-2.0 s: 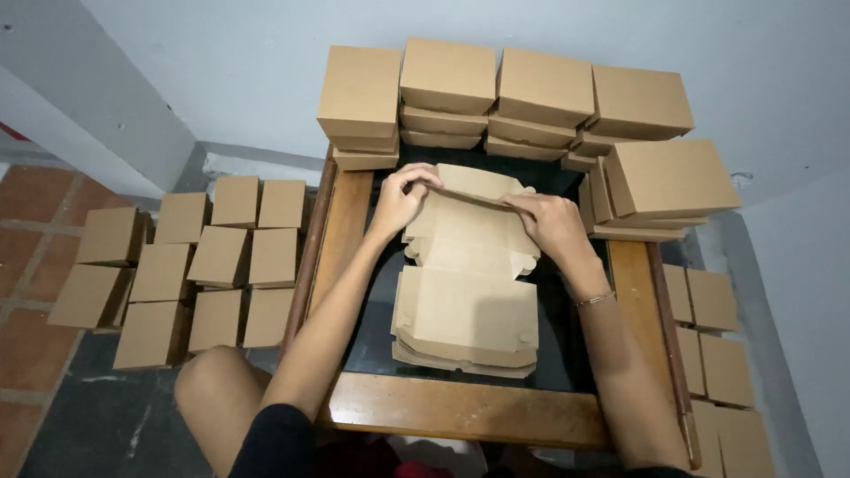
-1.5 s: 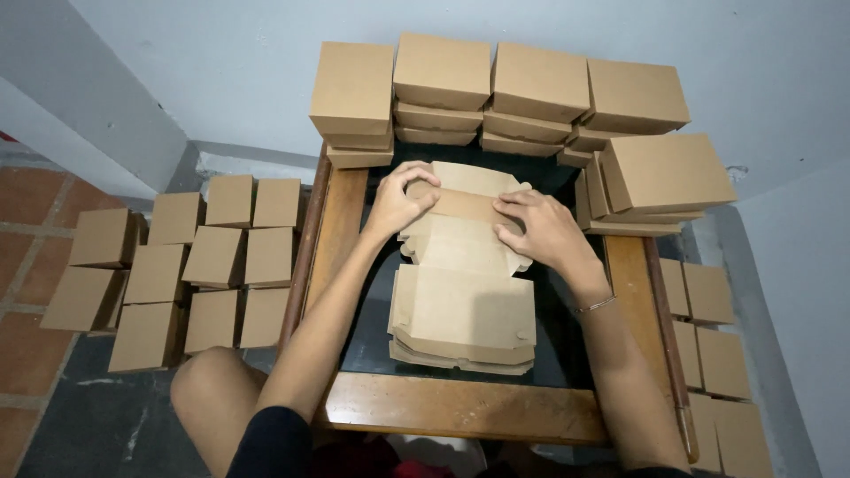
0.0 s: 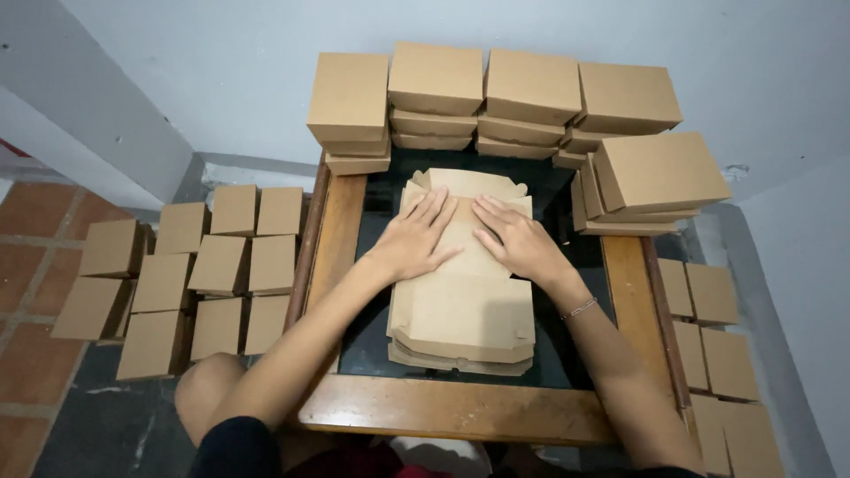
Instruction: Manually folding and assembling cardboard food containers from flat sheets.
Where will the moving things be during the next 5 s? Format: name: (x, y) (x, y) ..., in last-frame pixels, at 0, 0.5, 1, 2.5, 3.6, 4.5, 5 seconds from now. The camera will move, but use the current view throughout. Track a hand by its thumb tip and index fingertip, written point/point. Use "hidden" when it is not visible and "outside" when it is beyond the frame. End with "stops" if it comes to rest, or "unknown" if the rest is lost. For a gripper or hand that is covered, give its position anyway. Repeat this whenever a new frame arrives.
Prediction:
left hand: (461, 253)/(455, 199) (467, 279)/(452, 202) (470, 278)/(439, 197) (472, 274)/(444, 203) (466, 270)/(451, 203) (473, 278)/(456, 205) (474, 280)/(457, 207)
right hand: (476, 233)/(469, 206) (475, 262)/(479, 210) (482, 273)/(487, 210) (465, 245)/(482, 211) (453, 254)/(449, 206) (450, 256)/(451, 208) (453, 264)/(455, 210)

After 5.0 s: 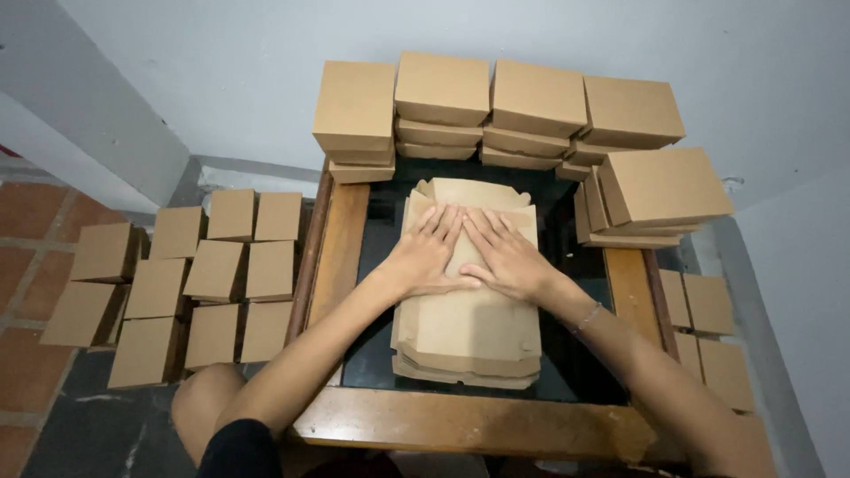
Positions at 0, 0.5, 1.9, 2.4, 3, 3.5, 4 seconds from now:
flat die-cut cardboard box blank: (467, 280) (468, 281) (471, 264) (474, 264) (477, 257) (481, 245) (473, 235)
left hand: (480, 291)/(463, 217) (464, 266)/(445, 207) (454, 212)/(459, 194) (465, 215)/(464, 196) (461, 194)/(477, 181) (467, 180)/(468, 185) (465, 163)/(456, 168)
right hand: (458, 274)/(461, 220) (484, 309)/(492, 253) (457, 341)/(444, 285) (459, 337)/(450, 281) (459, 343)/(450, 307) (459, 354)/(446, 320) (457, 375)/(439, 356)

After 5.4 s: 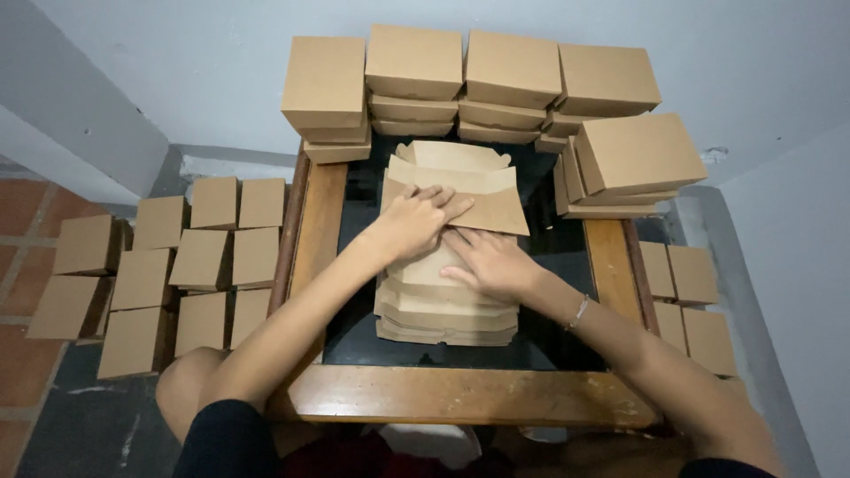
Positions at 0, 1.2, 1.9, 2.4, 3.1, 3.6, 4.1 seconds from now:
left hand: (441, 228)/(470, 204) (459, 234)/(461, 197) (436, 228)/(430, 191) (436, 242)/(430, 196) (447, 230)/(441, 195) (452, 239)/(445, 198) (460, 238)/(456, 197)
right hand: (440, 271)/(438, 233) (460, 238)/(458, 201) (463, 236)/(465, 200) (465, 244)/(471, 204) (470, 241)/(472, 206) (462, 243)/(465, 201) (455, 247)/(460, 201)

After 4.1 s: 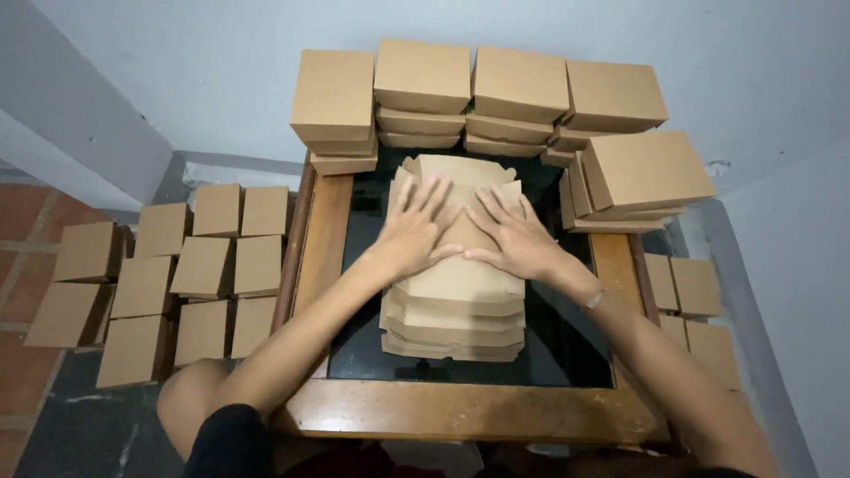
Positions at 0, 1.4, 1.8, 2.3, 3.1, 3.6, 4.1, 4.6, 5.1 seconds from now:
left hand: (467, 251)/(462, 209) (447, 236)/(443, 203) (450, 240)/(439, 201) (453, 252)/(444, 205) (454, 243)/(447, 204) (480, 272)/(479, 222) (471, 276)/(459, 216) (456, 259)/(435, 200) (471, 203)/(466, 191)
right hand: (462, 260)/(467, 214) (451, 253)/(459, 217) (490, 253)/(484, 220) (466, 252)/(480, 216) (460, 251)/(471, 221) (475, 254)/(474, 216) (467, 263)/(465, 219) (451, 300)/(447, 285) (448, 281)/(437, 249)

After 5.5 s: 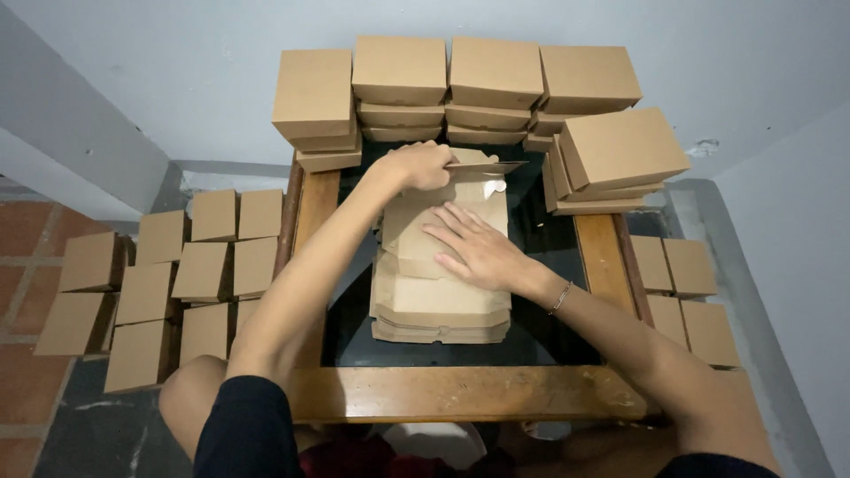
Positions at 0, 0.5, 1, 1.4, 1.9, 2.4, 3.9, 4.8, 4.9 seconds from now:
flat die-cut cardboard box blank: (445, 235) (443, 236) (445, 250) stops
left hand: (450, 178)/(454, 176) (436, 183)/(448, 179) (437, 224)/(448, 219) (435, 242)/(462, 223) (439, 262)/(456, 224) (443, 234)/(431, 197) (457, 263)/(435, 205) (460, 272)/(475, 248) (457, 275)/(470, 256)
right hand: (437, 260)/(424, 230) (432, 256)/(423, 224) (440, 270)/(437, 258) (443, 288)/(438, 279) (458, 269)/(442, 259) (459, 232)/(452, 202) (468, 231)/(470, 207) (445, 224)/(428, 199) (422, 234)/(405, 206)

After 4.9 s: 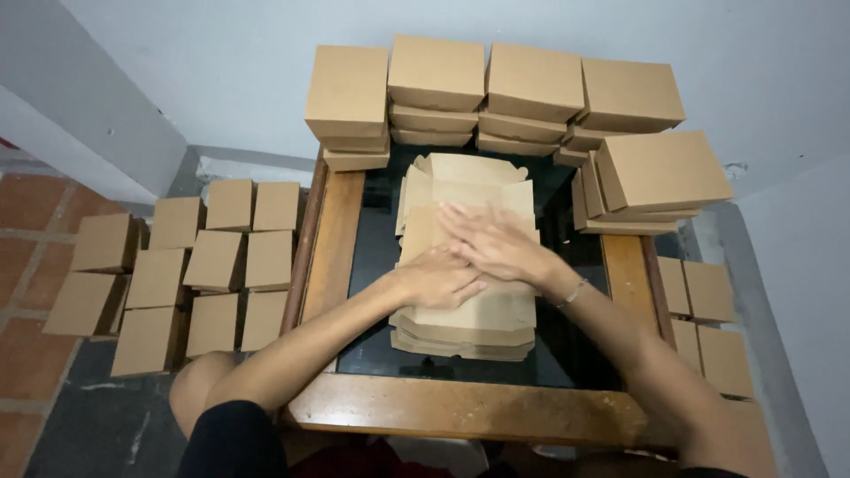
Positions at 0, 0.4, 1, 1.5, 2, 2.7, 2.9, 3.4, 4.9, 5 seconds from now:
flat die-cut cardboard box blank: (467, 263) (467, 263) (468, 262) (468, 262) (468, 263) (469, 263) (466, 263) (468, 262) (498, 267) (500, 268)
left hand: (480, 289)/(493, 269) (483, 273)/(484, 237) (472, 255)/(455, 206) (466, 246)/(441, 199) (475, 259)/(445, 204) (485, 258)/(464, 207) (476, 256)/(449, 208) (463, 245)/(448, 196) (495, 249)/(488, 212) (492, 246)/(487, 213)
right hand: (449, 246)/(433, 215) (474, 252)/(470, 214) (488, 260)/(493, 214) (495, 253)/(498, 215) (495, 255)/(496, 218) (486, 257)/(490, 216) (482, 258)/(494, 219) (500, 249)/(504, 217) (548, 270)/(544, 246) (542, 257)/(551, 222)

